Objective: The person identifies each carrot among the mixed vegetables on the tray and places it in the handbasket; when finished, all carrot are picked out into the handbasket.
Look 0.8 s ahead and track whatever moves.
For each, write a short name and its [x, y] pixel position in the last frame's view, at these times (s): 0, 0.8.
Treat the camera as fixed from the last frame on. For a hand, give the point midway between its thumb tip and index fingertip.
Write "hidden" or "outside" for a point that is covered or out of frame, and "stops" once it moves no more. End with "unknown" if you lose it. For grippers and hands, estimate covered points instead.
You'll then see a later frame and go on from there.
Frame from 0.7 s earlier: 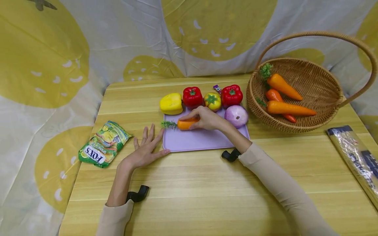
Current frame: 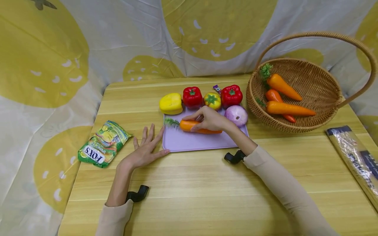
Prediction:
orange carrot with green leaves: [199, 127] [252, 98]
right hand: [184, 124] [229, 91]

